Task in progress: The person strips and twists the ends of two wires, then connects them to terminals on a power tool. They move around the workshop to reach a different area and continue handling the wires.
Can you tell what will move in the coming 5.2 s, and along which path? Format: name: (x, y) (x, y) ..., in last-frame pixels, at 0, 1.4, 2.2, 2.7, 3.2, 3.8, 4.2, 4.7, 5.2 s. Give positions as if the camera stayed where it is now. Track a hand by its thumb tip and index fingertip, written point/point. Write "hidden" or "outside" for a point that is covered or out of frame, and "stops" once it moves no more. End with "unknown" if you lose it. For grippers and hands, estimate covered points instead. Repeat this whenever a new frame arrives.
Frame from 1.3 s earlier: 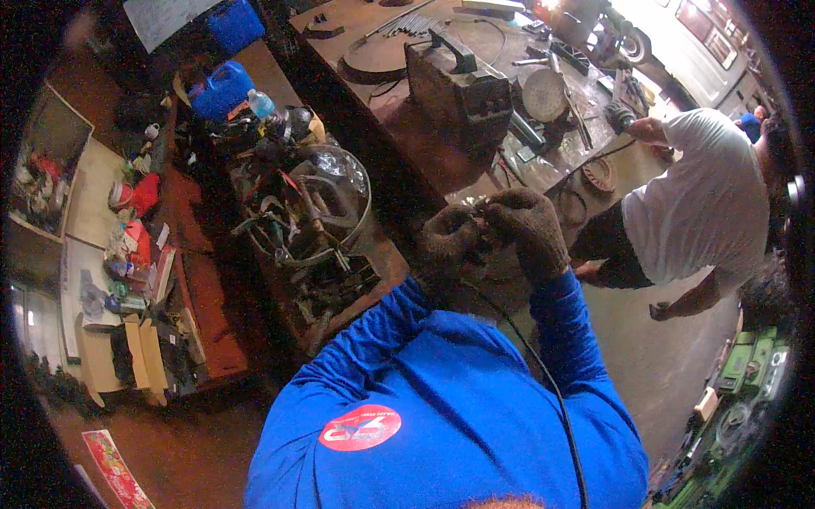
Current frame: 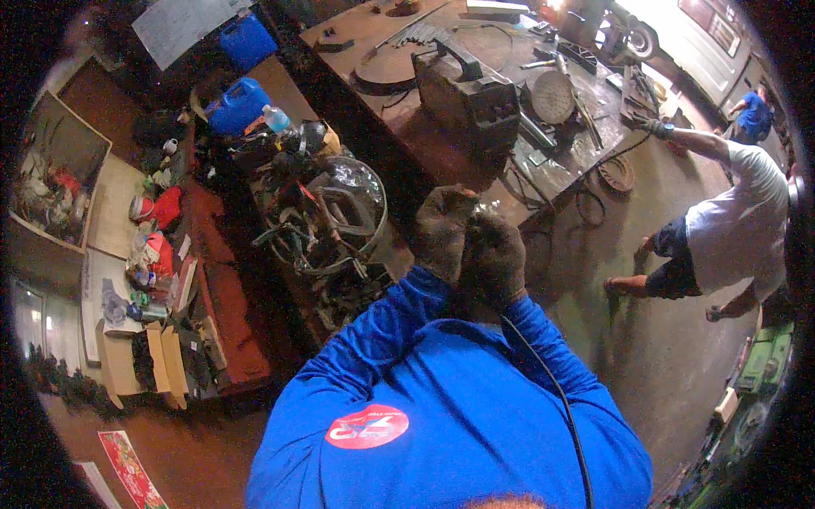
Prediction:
black power cord with two stripped copper wire ends: (474, 219) (496, 241) (506, 227) (503, 245) (526, 251) (532, 252) (533, 253) (530, 262) (531, 267)
left hand: (469, 200)/(469, 191) (473, 214)/(476, 210) (490, 223)/(489, 208) (501, 237)/(505, 225) (528, 255)/(529, 251) (520, 246)/(527, 242) (524, 251)/(530, 248) (522, 250)/(529, 247) (527, 260)/(530, 256)
right hand: (476, 233)/(481, 221) (507, 249)/(506, 247) (510, 239)/(509, 231) (536, 238)/(535, 226) (533, 247)/(534, 241) (534, 243)/(536, 241) (538, 248)/(534, 240) (543, 246)/(541, 241) (534, 258)/(536, 255)

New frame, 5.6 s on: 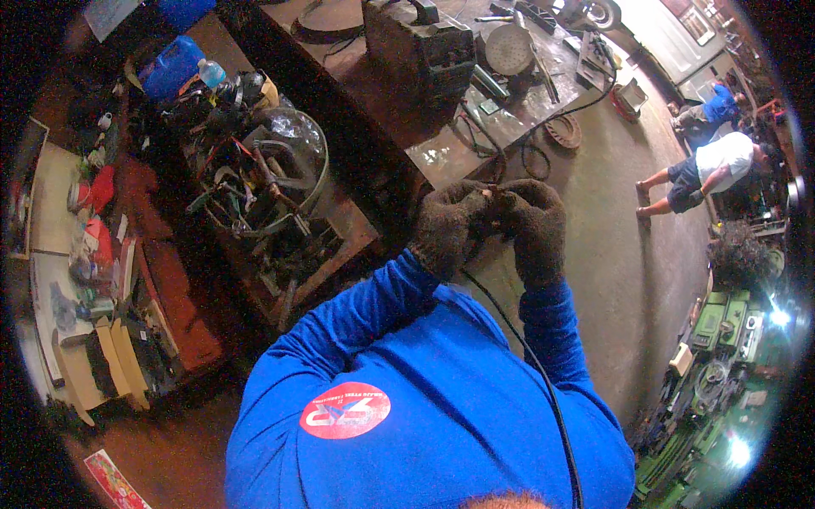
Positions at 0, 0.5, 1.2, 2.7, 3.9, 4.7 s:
black power cord with two stripped copper wire ends: (493, 204) (494, 207) (500, 206) (491, 208) (512, 199) (488, 200)
left hand: (485, 193)/(493, 192) (487, 195)/(494, 197) (496, 201)/(503, 200) (484, 201)/(484, 191) (303, 97)/(294, 87) (467, 150)/(480, 155)
right hand: (503, 197)/(501, 193) (500, 196)/(500, 194) (515, 193)/(509, 190) (500, 199)/(496, 193) (507, 210)/(502, 206) (493, 214)/(489, 205)

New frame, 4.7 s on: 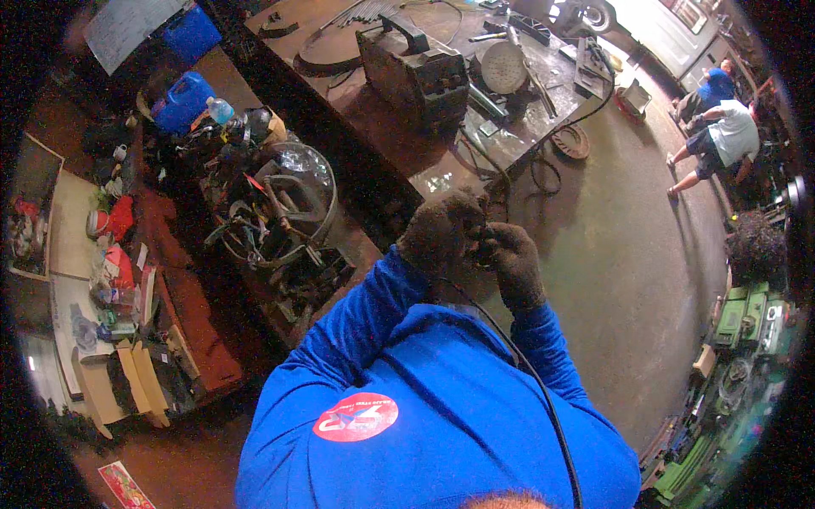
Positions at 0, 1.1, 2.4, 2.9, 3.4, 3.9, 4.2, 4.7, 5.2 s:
black power cord with two stripped copper wire ends: (484, 227) (494, 229) (493, 221) (494, 229) (497, 238) (478, 232) (481, 241) (479, 237) (488, 239)
left hand: (458, 181)/(471, 184) (490, 220)/(493, 217) (488, 222)/(497, 220) (490, 227)/(490, 226) (496, 242)/(498, 234) (474, 237)/(479, 224) (479, 241)/(482, 231) (449, 209)/(462, 209) (482, 239)/(483, 238)
right hand: (491, 239)/(488, 231) (502, 233)/(497, 216) (512, 224)/(507, 215) (531, 233)/(533, 203) (516, 239)/(514, 232) (516, 229)/(511, 201) (496, 241)/(491, 229) (502, 237)/(498, 230) (504, 242)/(508, 236)

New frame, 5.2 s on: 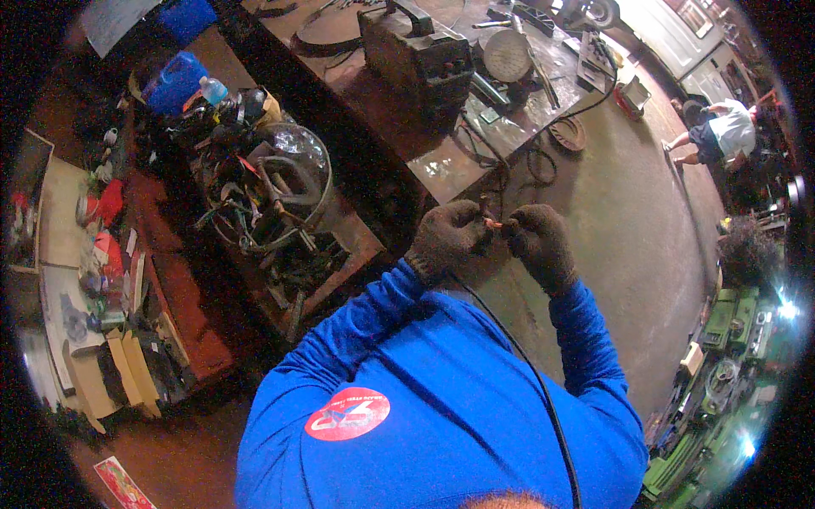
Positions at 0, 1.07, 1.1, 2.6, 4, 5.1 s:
left hand: (486, 224)/(486, 223) (470, 229)/(466, 224) (472, 229)/(467, 225) (479, 241)/(479, 227) (485, 234)/(487, 220) (479, 225)/(488, 227)
right hand: (508, 227)/(512, 221) (502, 243)/(502, 214) (499, 243)/(497, 214) (493, 250)/(490, 247) (502, 240)/(498, 246) (497, 257)/(491, 242)

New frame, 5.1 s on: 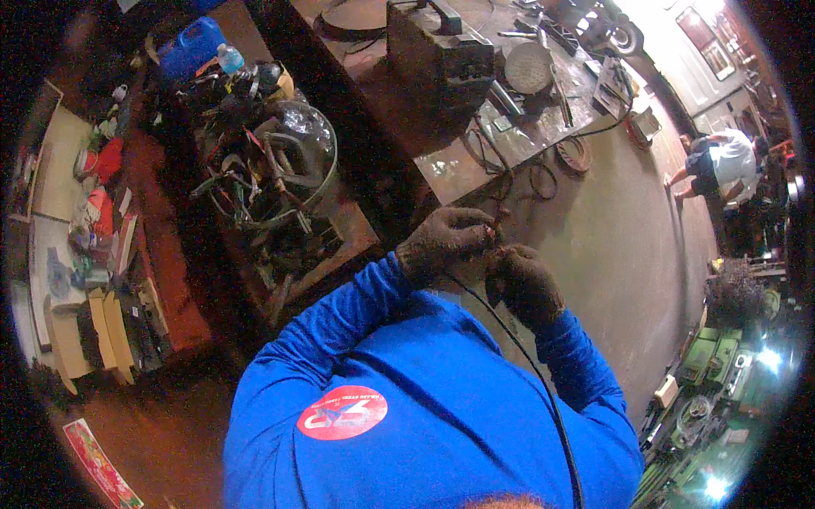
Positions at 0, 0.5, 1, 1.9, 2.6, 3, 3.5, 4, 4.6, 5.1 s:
black power cord with two stripped copper wire ends: (494, 239) (490, 242) (487, 229) (492, 239) (489, 240) (477, 230) (502, 238) (492, 237) (460, 211) (455, 228)
left hand: (485, 228)/(494, 231) (481, 251)/(482, 253) (478, 235)/(490, 219) (490, 232)/(489, 237) (484, 252)/(483, 245) (471, 236)/(475, 239) (491, 249)/(487, 239) (488, 231)/(492, 240) (457, 202)/(458, 218) (447, 230)/(449, 225)
right hand: (499, 262)/(494, 247) (512, 243)/(496, 226) (503, 237)/(505, 221) (498, 247)/(502, 246) (503, 245)/(500, 237) (495, 231)/(489, 216) (507, 239)/(505, 230) (505, 228)/(501, 215) (490, 211)/(491, 183) (468, 238)/(471, 239)

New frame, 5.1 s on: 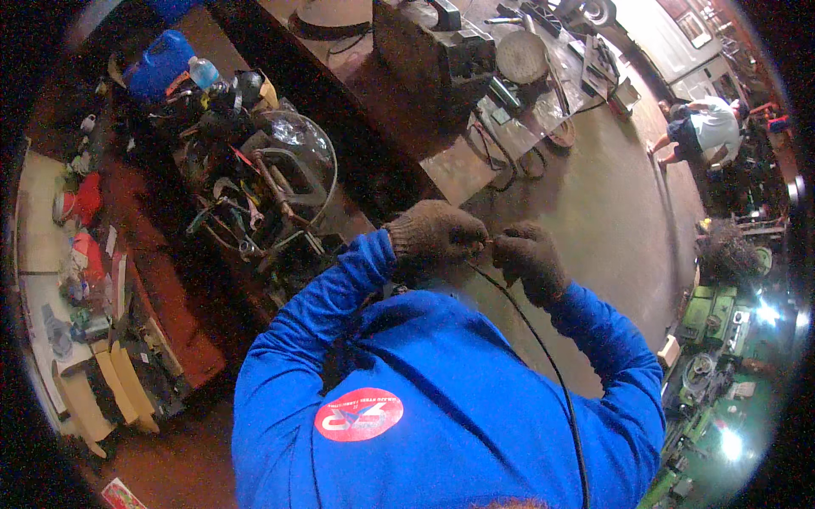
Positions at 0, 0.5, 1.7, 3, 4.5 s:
black power cord with two stripped copper wire ends: (484, 246) (469, 224) (485, 230) (478, 185) (468, 192)
left hand: (478, 250)/(477, 242) (467, 221)/(471, 226) (486, 226)/(483, 231) (475, 197)/(469, 192) (471, 182)/(460, 189)
right hand: (496, 253)/(498, 254) (491, 228)/(487, 200) (495, 227)/(495, 217) (489, 187)/(483, 173) (484, 187)/(480, 170)

